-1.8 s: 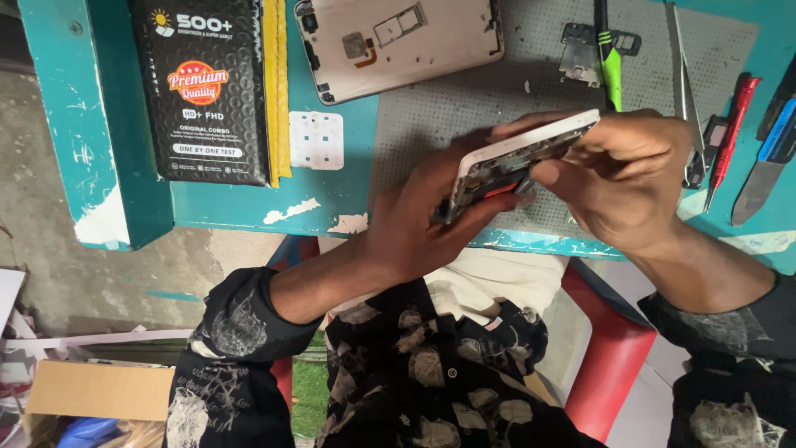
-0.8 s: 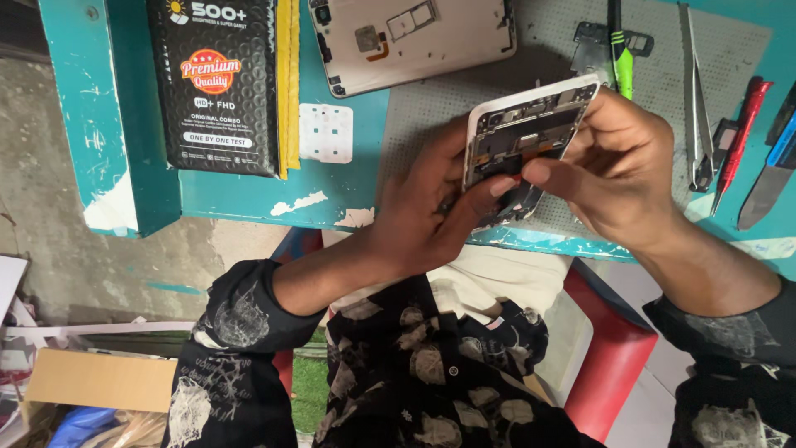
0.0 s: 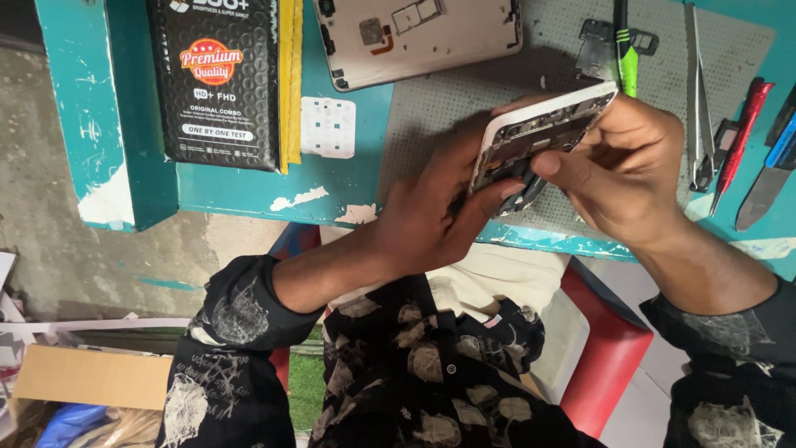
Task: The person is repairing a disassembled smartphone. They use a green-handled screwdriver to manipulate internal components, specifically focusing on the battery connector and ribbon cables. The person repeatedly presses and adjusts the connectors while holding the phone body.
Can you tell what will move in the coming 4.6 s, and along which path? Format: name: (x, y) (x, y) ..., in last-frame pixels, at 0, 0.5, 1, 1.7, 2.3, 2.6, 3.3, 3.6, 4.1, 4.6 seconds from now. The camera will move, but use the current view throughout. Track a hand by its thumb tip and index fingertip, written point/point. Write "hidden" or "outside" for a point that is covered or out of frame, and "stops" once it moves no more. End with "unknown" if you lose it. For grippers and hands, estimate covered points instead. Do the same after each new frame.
opened white smartphone body: (534, 152) (535, 155) (535, 153) (536, 151) (529, 142) (528, 146) (478, 111) (472, 108) (486, 99) (489, 109)
left hand: (507, 192)/(493, 126) (508, 198)/(494, 129) (508, 197)/(497, 128) (510, 199)/(502, 129) (504, 185)/(489, 113) (508, 182)/(493, 108) (456, 120)/(433, 63) (454, 118)/(429, 61) (473, 121)/(449, 51) (476, 134)/(450, 64)
right hand: (544, 163)/(540, 123) (543, 172)/(537, 126) (546, 166)/(537, 129) (544, 161)/(547, 127) (548, 140)/(544, 118) (542, 135)/(542, 113) (520, 239)/(522, 215) (515, 226)/(510, 217) (721, 156)/(722, 150) (674, 137)/(687, 122)

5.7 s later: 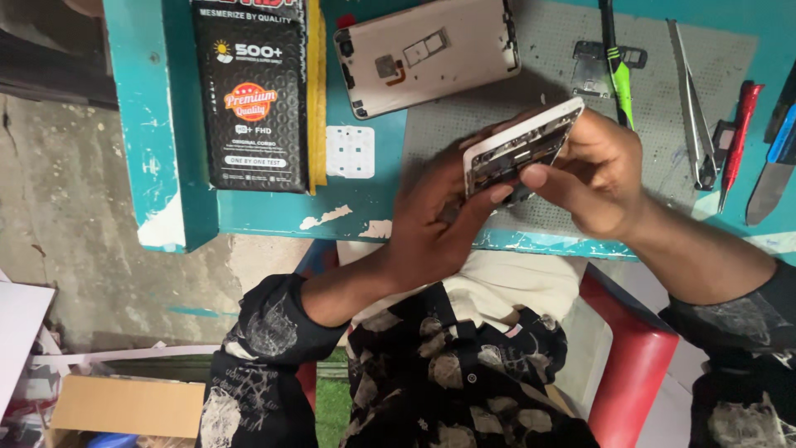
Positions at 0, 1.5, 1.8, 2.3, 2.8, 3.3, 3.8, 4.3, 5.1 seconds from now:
opened white smartphone body: (517, 154) (506, 156) (509, 155) (520, 162) (524, 170) (532, 174) (510, 157) (501, 168) (477, 140)
left hand: (496, 197)/(497, 140) (486, 192)/(488, 146) (501, 202)/(487, 140) (511, 209)/(498, 158) (512, 214)/(502, 169) (513, 214)/(501, 164) (510, 201)/(491, 135) (467, 160)/(486, 141) (430, 142)/(454, 110)
right hand: (532, 173)/(512, 140) (521, 195)/(513, 114) (524, 178)/(516, 123) (527, 175)/(518, 141) (522, 181)/(518, 152) (530, 189)/(523, 165) (526, 156)/(517, 135) (524, 157)/(506, 135) (525, 147)/(499, 114)

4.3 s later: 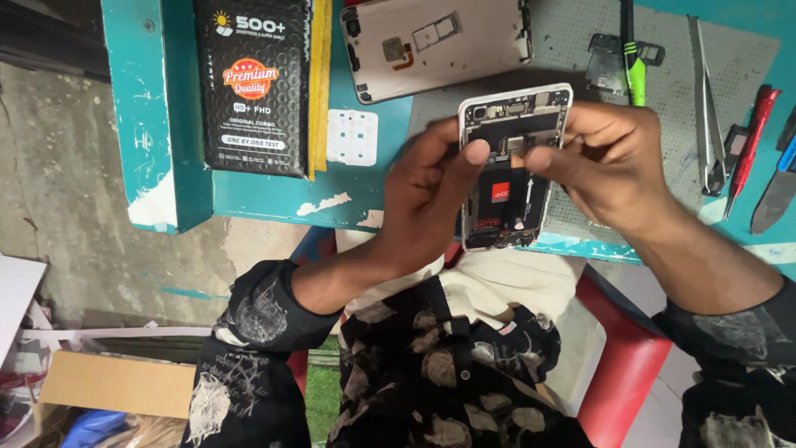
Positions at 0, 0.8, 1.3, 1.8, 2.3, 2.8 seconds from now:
opened white smartphone body: (511, 164) (487, 134) (493, 141) (508, 155) (511, 155) (571, 92)
left hand: (476, 154)/(497, 136) (439, 135)/(465, 102) (465, 150)/(471, 117) (482, 157)/(490, 114) (487, 162)/(481, 100) (502, 198)/(513, 148)
right hand: (535, 154)/(517, 130) (536, 143)/(512, 108) (536, 145)/(517, 133) (536, 137)/(515, 138) (542, 130)/(522, 129) (625, 69)/(603, 88)

